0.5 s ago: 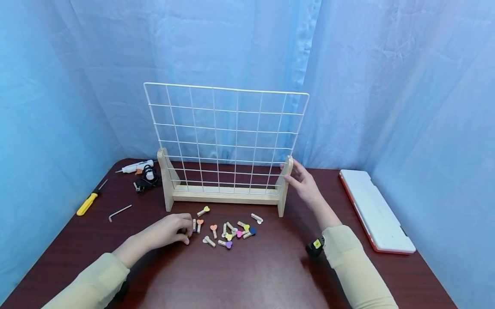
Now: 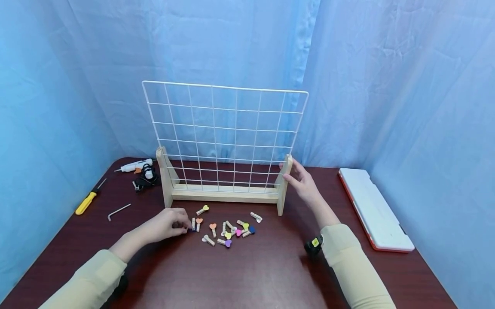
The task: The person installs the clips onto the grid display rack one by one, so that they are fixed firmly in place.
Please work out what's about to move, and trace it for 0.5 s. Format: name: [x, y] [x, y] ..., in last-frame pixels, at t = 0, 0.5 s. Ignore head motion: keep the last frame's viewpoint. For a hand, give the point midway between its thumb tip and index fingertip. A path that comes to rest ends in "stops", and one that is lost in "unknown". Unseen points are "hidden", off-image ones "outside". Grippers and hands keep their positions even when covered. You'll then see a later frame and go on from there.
yellow heart wooden clip: [187, 220] [187, 208]
left hand: [194, 228] [190, 206]

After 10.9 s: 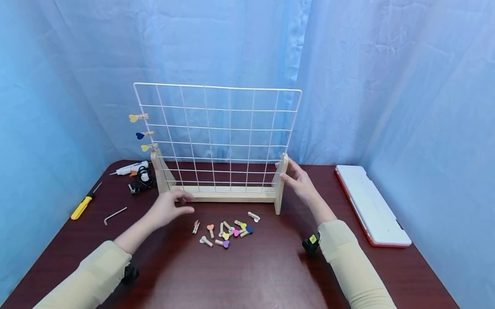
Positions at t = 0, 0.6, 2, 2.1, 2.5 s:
orange heart wooden clip: [196, 227] [196, 228] [162, 155] [154, 143] [123, 103]
left hand: [199, 201] [204, 221] [162, 149] [152, 137] [118, 97]

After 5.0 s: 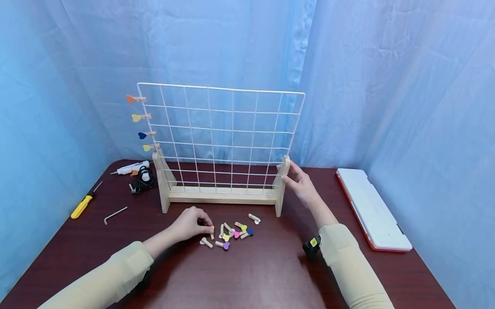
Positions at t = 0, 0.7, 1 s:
orange heart wooden clip: [212, 233] [205, 204] [198, 180]
left hand: [218, 227] [213, 202] [202, 175]

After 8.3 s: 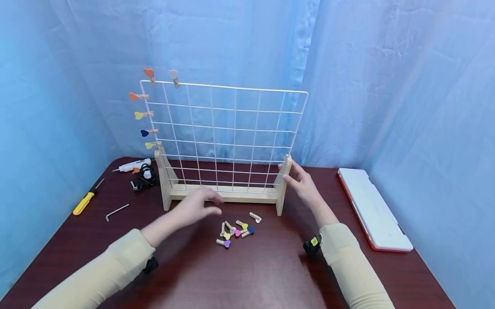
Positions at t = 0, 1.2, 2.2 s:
pale pink heart wooden clip: [223, 229] [217, 217] [194, 112]
left hand: [228, 206] [223, 216] [200, 103]

